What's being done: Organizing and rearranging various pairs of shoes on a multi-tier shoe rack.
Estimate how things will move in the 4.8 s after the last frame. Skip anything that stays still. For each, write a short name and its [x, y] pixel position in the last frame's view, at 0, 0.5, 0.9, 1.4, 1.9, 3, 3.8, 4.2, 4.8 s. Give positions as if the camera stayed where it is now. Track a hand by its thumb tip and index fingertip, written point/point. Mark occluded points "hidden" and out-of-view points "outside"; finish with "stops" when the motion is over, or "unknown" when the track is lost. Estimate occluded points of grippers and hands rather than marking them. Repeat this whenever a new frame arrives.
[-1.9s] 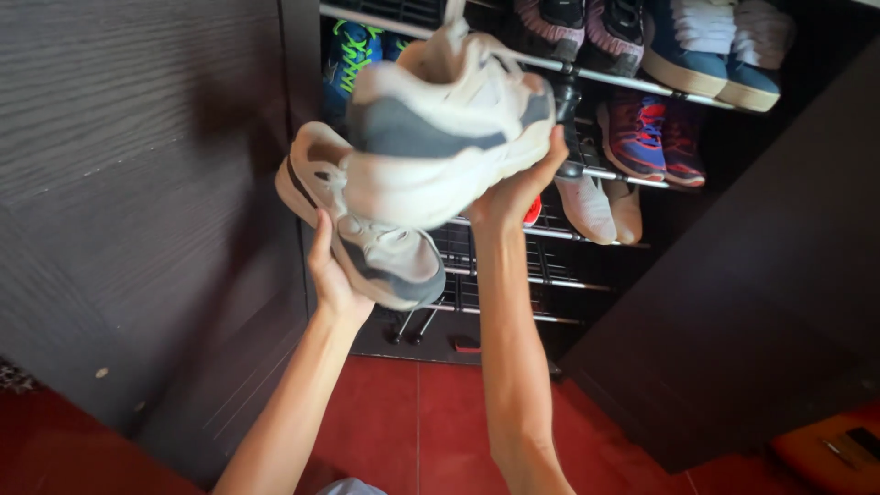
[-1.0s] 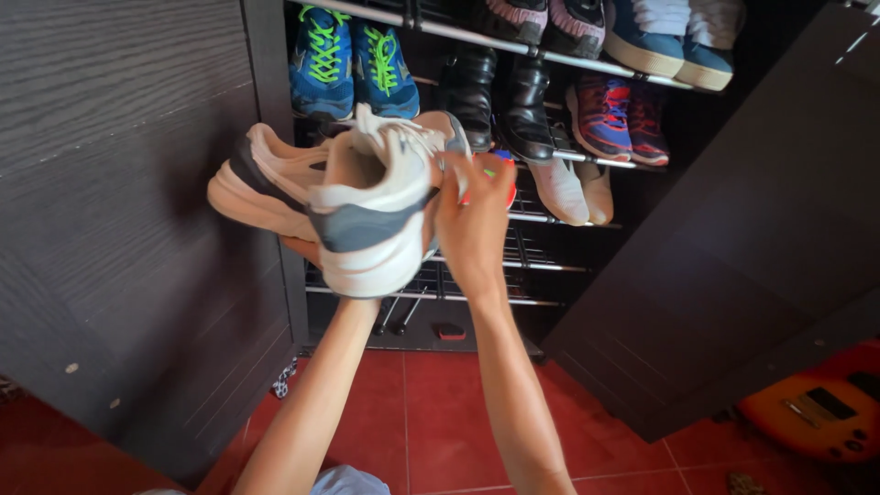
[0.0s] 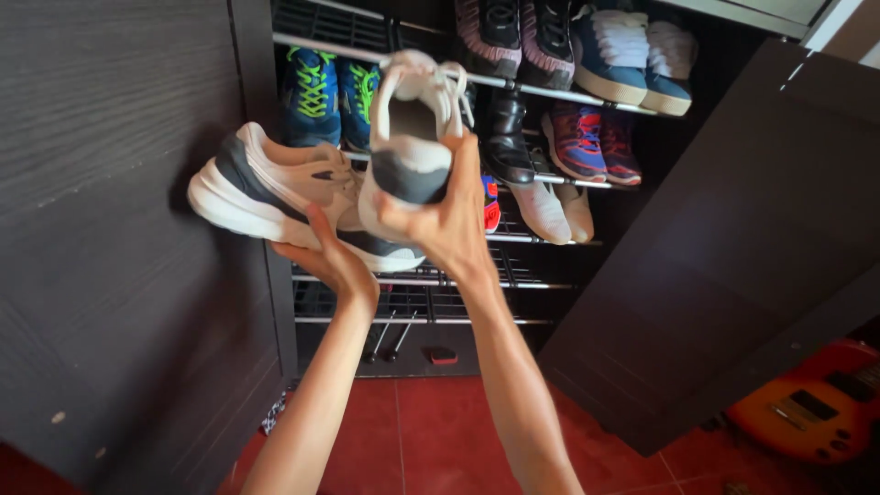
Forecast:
white and grey sneaker: [413, 138] [400, 54] [385, 5] outside [391, 1] [356, 56] stops
white and grey sneaker: [305, 201] [317, 196] [326, 203] [329, 205] [331, 207] [313, 193] [299, 140] [313, 113] [367, 146]
left hand: [311, 209]/[269, 219] [318, 199]/[282, 208] [328, 205]/[285, 217] [332, 209]/[288, 215] [334, 211]/[291, 216] [368, 203]/[280, 200] [228, 175]/[264, 142] [282, 150]/[264, 117] [304, 112]/[290, 60]
right hand: [379, 197]/[437, 145] [374, 110]/[420, 63] [368, 38]/outside [374, 19]/outside [375, 24]/outside [248, 165]/[275, 112] [259, 196]/[249, 149] [296, 167]/[365, 103] [374, 195]/[418, 144]

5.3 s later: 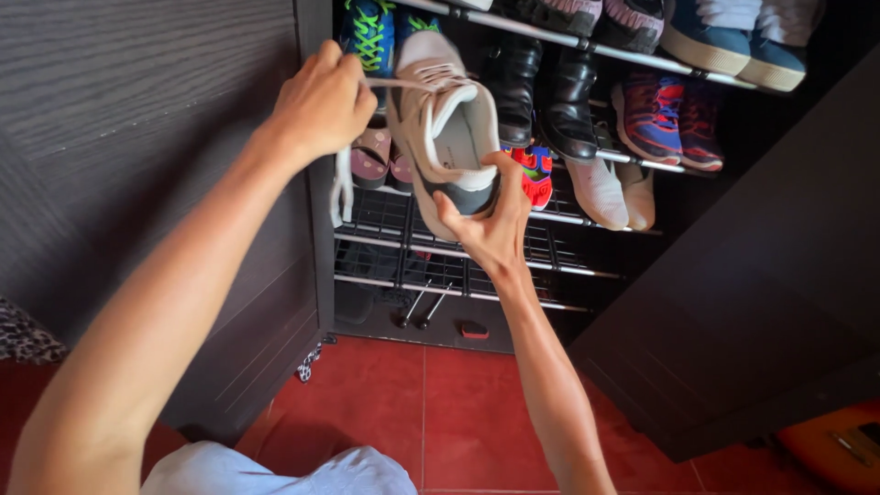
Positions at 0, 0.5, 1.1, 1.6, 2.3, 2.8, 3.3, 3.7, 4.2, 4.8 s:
white and grey sneaker: [440, 135] [453, 155] [461, 154] [462, 162] [452, 174] [442, 158] [432, 164] [439, 162] [434, 158] [421, 61]
left hand: [367, 87]/[351, 81] [445, 23]/[435, 52] [499, 142]/[497, 139] [464, 182]/[447, 172] [461, 171]/[452, 143] [420, 161]/[434, 157] [446, 146]/[449, 143] [422, 147]/[440, 92] [410, 152]/[432, 96] [387, 77]/[358, 20]
right hand: [437, 197]/[486, 156] [437, 207]/[482, 170] [443, 210]/[486, 174] [440, 209]/[485, 174] [431, 216]/[473, 177] [429, 216]/[473, 177] [416, 224]/[460, 181] [420, 217]/[463, 177] [415, 217]/[459, 177] [390, 101]/[458, 57]

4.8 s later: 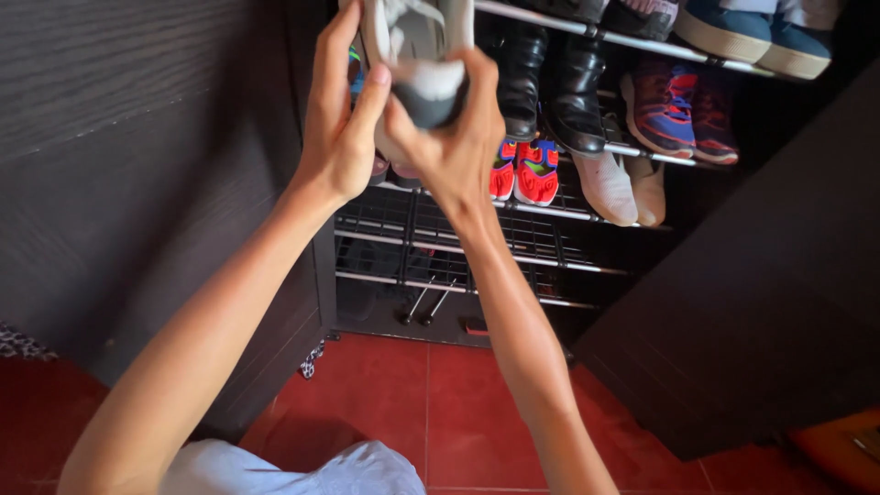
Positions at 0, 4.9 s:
white and grey sneaker: [418, 55] outside
left hand: [382, 72]/[352, 12] outside
right hand: [386, 96]/[457, 50] outside

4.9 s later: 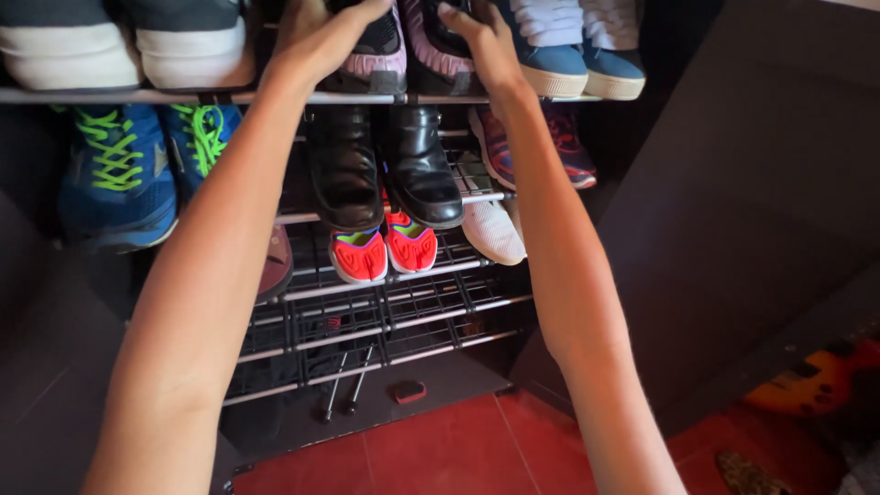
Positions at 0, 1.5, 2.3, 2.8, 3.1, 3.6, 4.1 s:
black and pink sneaker: [364, 44] [365, 210] outside outside outside outside outside
black and pink sneaker: [443, 44] [468, 210] outside outside outside outside outside
left hand: [384, 8]/outside [405, 241]/[313, 158] outside outside outside outside outside
right hand: [448, 10]/outside [452, 242]/[497, 169] outside outside outside outside outside

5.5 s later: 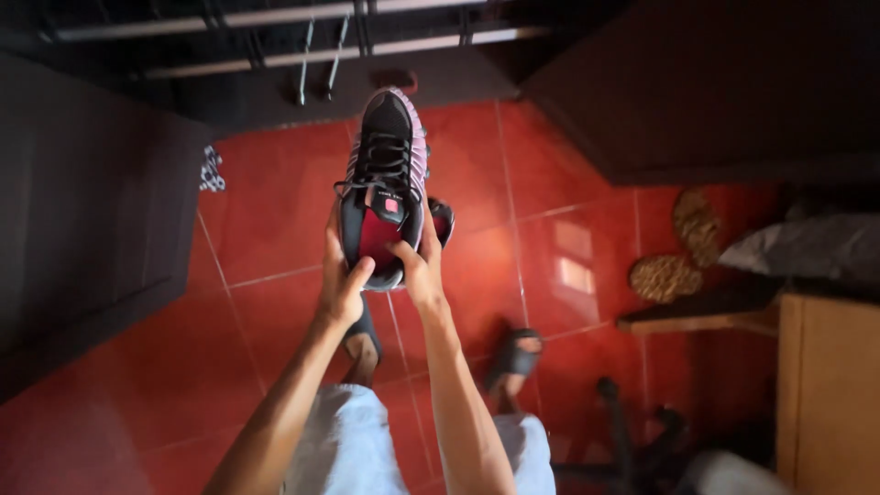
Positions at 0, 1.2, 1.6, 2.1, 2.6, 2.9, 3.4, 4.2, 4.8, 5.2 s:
black and pink sneaker: [440, 223] [440, 223] [440, 223] [440, 223] [440, 223] [440, 223] [440, 223] [440, 223] [401, 189] [387, 180]

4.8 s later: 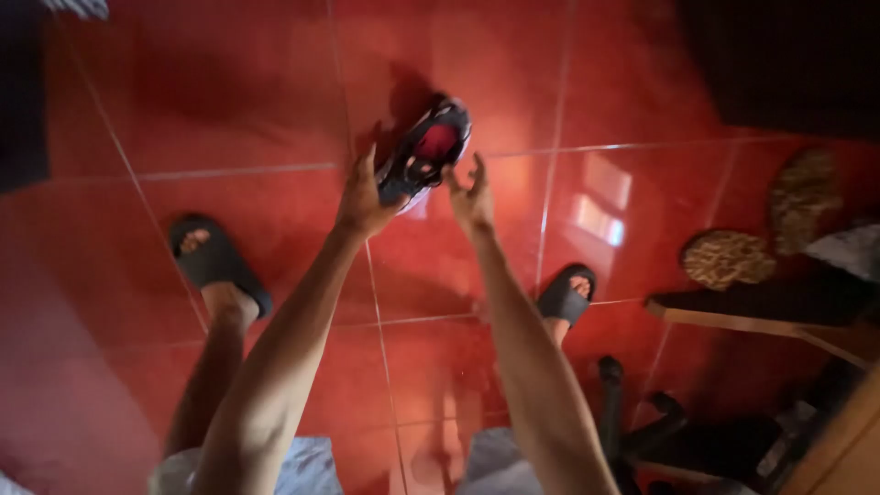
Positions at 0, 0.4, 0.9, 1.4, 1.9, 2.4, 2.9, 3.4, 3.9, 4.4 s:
black and pink sneaker: [424, 154] [408, 142] [408, 166] [360, 101] [288, 49] hidden hidden hidden hidden hidden
left hand: [405, 198]/[370, 143] [423, 184]/[359, 128] [405, 201]/[369, 134] [411, 165]/[326, 119] [323, 135]/[250, 58] [97, 126]/outside unknown
right hand: [444, 170]/[477, 153] [428, 127]/[466, 87] [452, 163]/[456, 122] [418, 166]/[460, 145] [391, 175]/[435, 133] [283, 138]/outside unknown

